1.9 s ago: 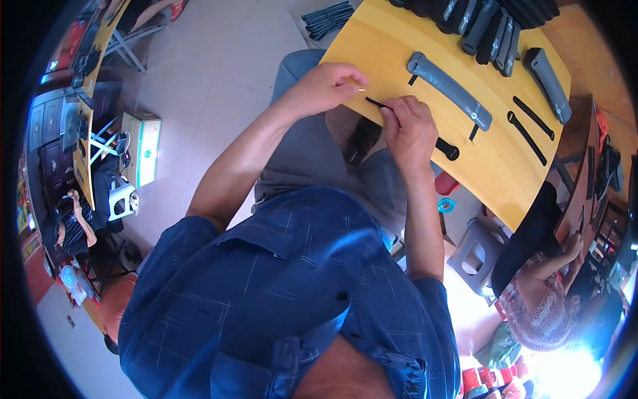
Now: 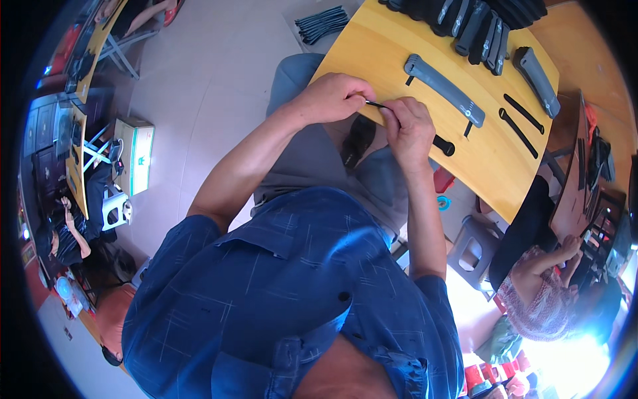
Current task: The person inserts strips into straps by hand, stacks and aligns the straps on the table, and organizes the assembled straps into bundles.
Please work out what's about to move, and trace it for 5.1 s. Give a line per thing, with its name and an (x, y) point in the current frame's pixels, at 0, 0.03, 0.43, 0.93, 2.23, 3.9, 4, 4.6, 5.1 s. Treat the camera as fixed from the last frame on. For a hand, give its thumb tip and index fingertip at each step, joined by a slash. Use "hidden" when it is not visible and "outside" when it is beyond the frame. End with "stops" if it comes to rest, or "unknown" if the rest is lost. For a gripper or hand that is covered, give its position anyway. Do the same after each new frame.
gray hook-and-loop strap with logo: hidden hidden (431, 113) (442, 117) (424, 105) (422, 169) (400, 131) (380, 91) (377, 91)
black hook-and-loop strap: (437, 141) (437, 141) (431, 115) hidden hidden (156, 59) (175, 54) (241, 43) (335, 105)
small metal pick tool: (364, 100) (365, 100) hidden hidden (388, 171) hidden hidden hidden hidden
left hand: (364, 100)/(371, 98) (364, 100)/(371, 98) (373, 111)/(380, 106) (380, 134)/(390, 131) (394, 194)/(377, 169) (144, 56)/(149, 58) (149, 57)/(154, 61) (192, 55)/(208, 65) (308, 117)/(304, 121)
right hand: (386, 109)/(388, 107) (385, 109)/(388, 107) (390, 129)/(391, 129) (391, 134)/(382, 136) (393, 167)/(381, 168) (444, 238)/(443, 244) (424, 205)/(428, 218) (383, 135)/(377, 153) (409, 153)/(394, 159)

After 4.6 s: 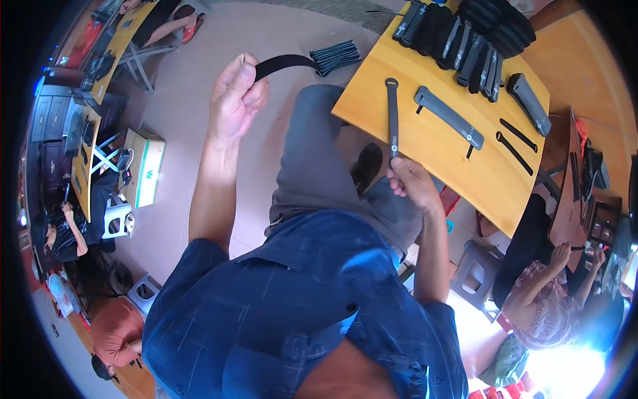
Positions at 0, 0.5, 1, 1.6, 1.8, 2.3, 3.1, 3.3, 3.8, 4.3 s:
black hook-and-loop strap: (286, 61) (362, 123) (441, 167) (500, 189) (500, 189) (502, 184) (525, 223) (526, 224) (509, 181) (505, 178)
left hand: (243, 64)/(253, 76) (344, 130)/(339, 134) (405, 182)/(395, 178) (401, 169)/(391, 169) (403, 178)/(392, 176) (414, 187)/(416, 133) (415, 201)/(422, 151) (407, 204)/(412, 151) (408, 180)/(396, 157) (385, 182)/(391, 132)
right hand: (395, 157)/(389, 175) (421, 171)/(406, 178) (451, 167)/(439, 163) (501, 187)/(494, 195) (499, 187)/(492, 197) (501, 183)/(497, 190) (525, 224)/(523, 213) (525, 228)/(524, 216) (511, 182)/(506, 183) (504, 179)/(511, 181)

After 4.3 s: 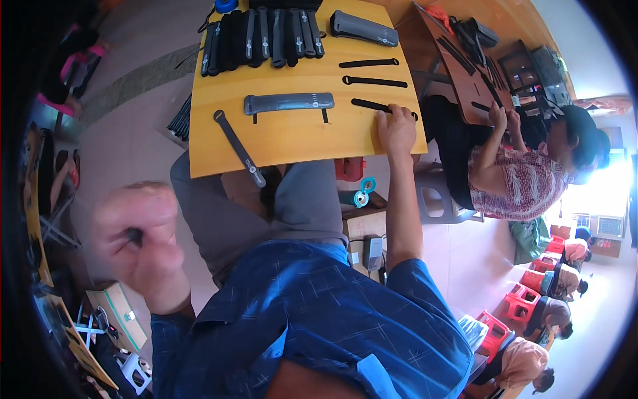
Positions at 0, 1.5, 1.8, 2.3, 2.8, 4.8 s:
black hook-and-loop strap: (383, 108) (376, 94) stops
left hand: (167, 260)/(159, 217) outside/(150, 390) outside/(147, 380) (155, 235)/(158, 213) (256, 193)/(257, 189) (249, 166)/(249, 163)
right hand: (381, 111)/(390, 107) (525, 262)/(529, 257) (527, 214)/(529, 206) (299, 122)/(289, 109) (264, 172)/(243, 162) (266, 161)/(264, 156)

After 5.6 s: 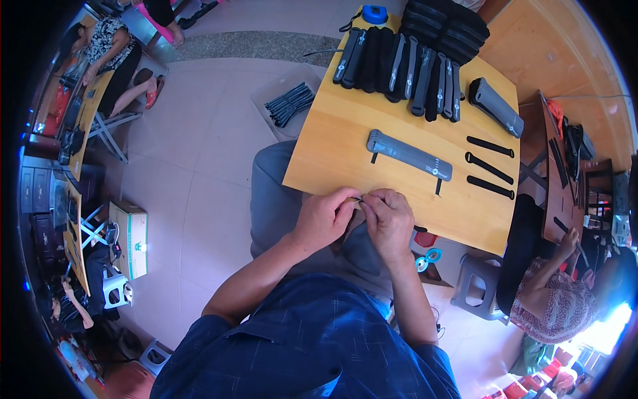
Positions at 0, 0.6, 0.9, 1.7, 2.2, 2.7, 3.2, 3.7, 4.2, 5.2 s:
black hook-and-loop strap: (417, 227) (417, 226) (417, 225) (410, 223) (409, 222) (410, 223) (410, 223) (410, 222) (410, 220) (413, 214)
left hand: (351, 202)/(357, 192) (346, 199)/(352, 191) (343, 195)/(349, 188) (340, 191)/(346, 186) (339, 189)/(345, 185) (334, 189)/(340, 181) (337, 191)/(343, 186) stops
right hand: (366, 204)/(368, 199) (366, 204)/(367, 202) (366, 204)/(368, 201) (358, 198)/(361, 196) (358, 197)/(361, 196) (361, 196)/(362, 193) (360, 197)/(361, 194) (359, 198)/(361, 195) (359, 198)/(362, 195) (362, 191)/(365, 188)

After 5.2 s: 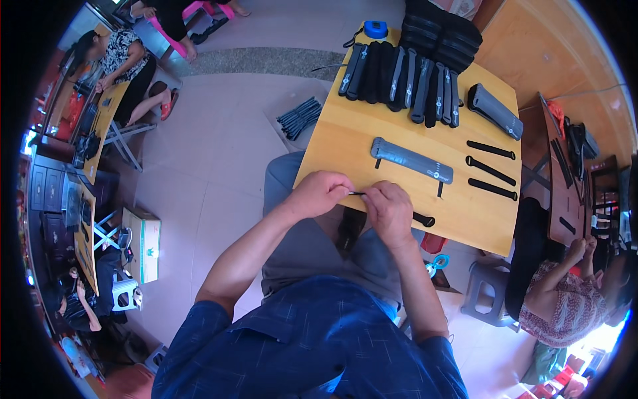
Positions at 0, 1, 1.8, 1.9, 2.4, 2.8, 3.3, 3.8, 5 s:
gray hook-and-loop strap with logo: hidden (427, 208) (435, 204) (437, 202) (432, 193) (435, 194) (434, 207) (422, 214) (360, 246)
left hand: (346, 192)/(350, 192) (376, 214)/(383, 214) (385, 223)/(391, 226) (387, 222)/(393, 225) (387, 215)/(393, 218) (390, 218)/(395, 220) (409, 263)/(389, 243) (387, 280)/(373, 273) (351, 318)/(327, 304)
right hand: (367, 195)/(369, 191) (387, 214)/(383, 220) (394, 233)/(397, 234) (397, 233)/(399, 233) (390, 222)/(396, 229) (394, 226)/(396, 236) (403, 247)/(397, 256) (384, 270)/(376, 276) (365, 304)/(368, 307)

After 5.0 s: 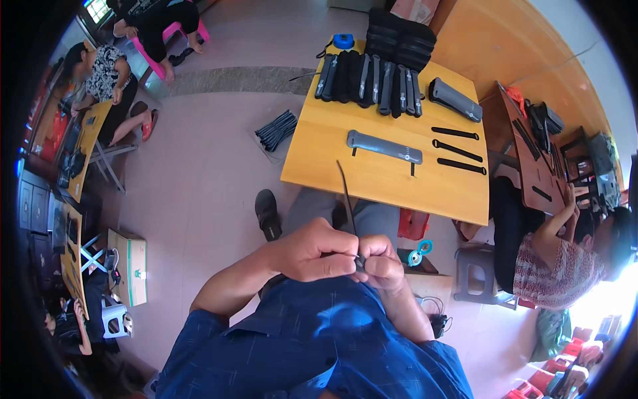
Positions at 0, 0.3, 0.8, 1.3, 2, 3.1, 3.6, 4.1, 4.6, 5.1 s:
gray hook-and-loop strap with logo: (349, 207) (344, 199) (518, 233) (483, 234) (493, 215) (467, 223) (448, 227) (420, 234) (398, 213) (384, 185)
black hook-and-loop strap: hidden hidden (224, 143) (250, 115) (315, 140) (329, 118) (332, 117) (326, 117) stops
small metal pick tool: hidden hidden hidden hidden (277, 148) (313, 109) (323, 111) stops
left hand: (351, 272)/(326, 264) (348, 242)/(331, 242) (179, 160)/(189, 172) (213, 118)/(224, 128) (284, 151)/(280, 165) (311, 110)/(311, 109) (314, 110)/(318, 101) (384, 204)/(390, 210) (358, 189)/(362, 190) (344, 172)/(346, 170)
right hand: (361, 266)/(365, 271) (360, 249)/(361, 258) (520, 250)/(513, 269) (516, 257)/(508, 269) (509, 249)/(500, 263) (495, 252)/(487, 265) (487, 256)/(474, 261) (471, 258)/(457, 270) (445, 241)/(442, 248) (429, 201)/(433, 198)

